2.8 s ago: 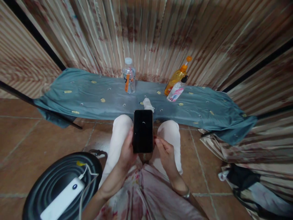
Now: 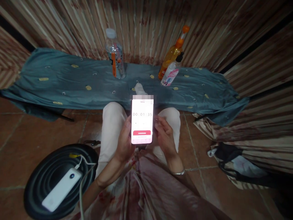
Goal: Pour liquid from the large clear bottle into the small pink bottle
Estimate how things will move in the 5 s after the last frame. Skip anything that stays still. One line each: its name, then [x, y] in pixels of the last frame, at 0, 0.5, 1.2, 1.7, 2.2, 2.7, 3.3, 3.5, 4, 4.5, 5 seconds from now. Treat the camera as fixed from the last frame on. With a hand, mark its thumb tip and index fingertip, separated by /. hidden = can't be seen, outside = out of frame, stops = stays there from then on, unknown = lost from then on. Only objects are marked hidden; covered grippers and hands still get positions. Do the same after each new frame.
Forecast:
right hand: [155, 123]/[154, 118] [152, 126]/[147, 119] [147, 131]/[142, 134] [147, 131]/[142, 134] [148, 131]/[143, 129] [150, 124]/[144, 121] [150, 123]/[142, 121] [150, 124]/[143, 120] [150, 125]/[143, 121] [149, 126]/[143, 121] [148, 130]/[143, 121]

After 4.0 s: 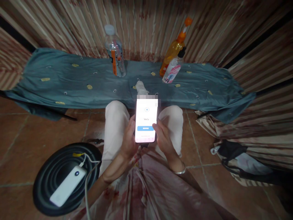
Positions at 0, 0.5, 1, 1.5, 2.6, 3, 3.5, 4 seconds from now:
right hand: [151, 123]/[145, 119] [150, 124]/[145, 120] [149, 129]/[145, 120] [150, 128]/[145, 119] [156, 115]/[149, 111] [157, 117]/[149, 110] [154, 118]/[148, 113] [154, 120]/[148, 114]

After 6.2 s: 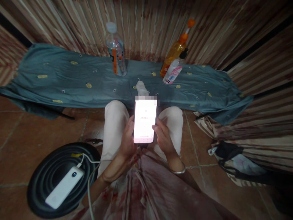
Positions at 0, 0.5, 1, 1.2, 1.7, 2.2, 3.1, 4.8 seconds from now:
right hand: [151, 125]/[145, 121] [151, 125]/[145, 123] [151, 126]/[145, 123] [151, 125]/[145, 124] [149, 126]/[145, 123] [144, 127]/[145, 118] [148, 126]/[144, 120] [145, 128]/[142, 121]

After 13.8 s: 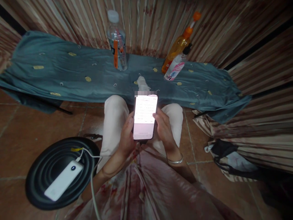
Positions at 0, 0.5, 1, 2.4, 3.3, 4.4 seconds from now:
right hand: [152, 112]/[146, 112] [152, 113]/[149, 115] [150, 120]/[146, 120] [149, 120]/[145, 122] [149, 121]/[144, 121] [147, 122]/[144, 113]

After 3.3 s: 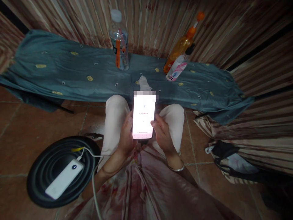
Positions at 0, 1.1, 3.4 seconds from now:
right hand: [150, 121]/[145, 122] [148, 123]/[146, 113] [147, 124]/[144, 117]

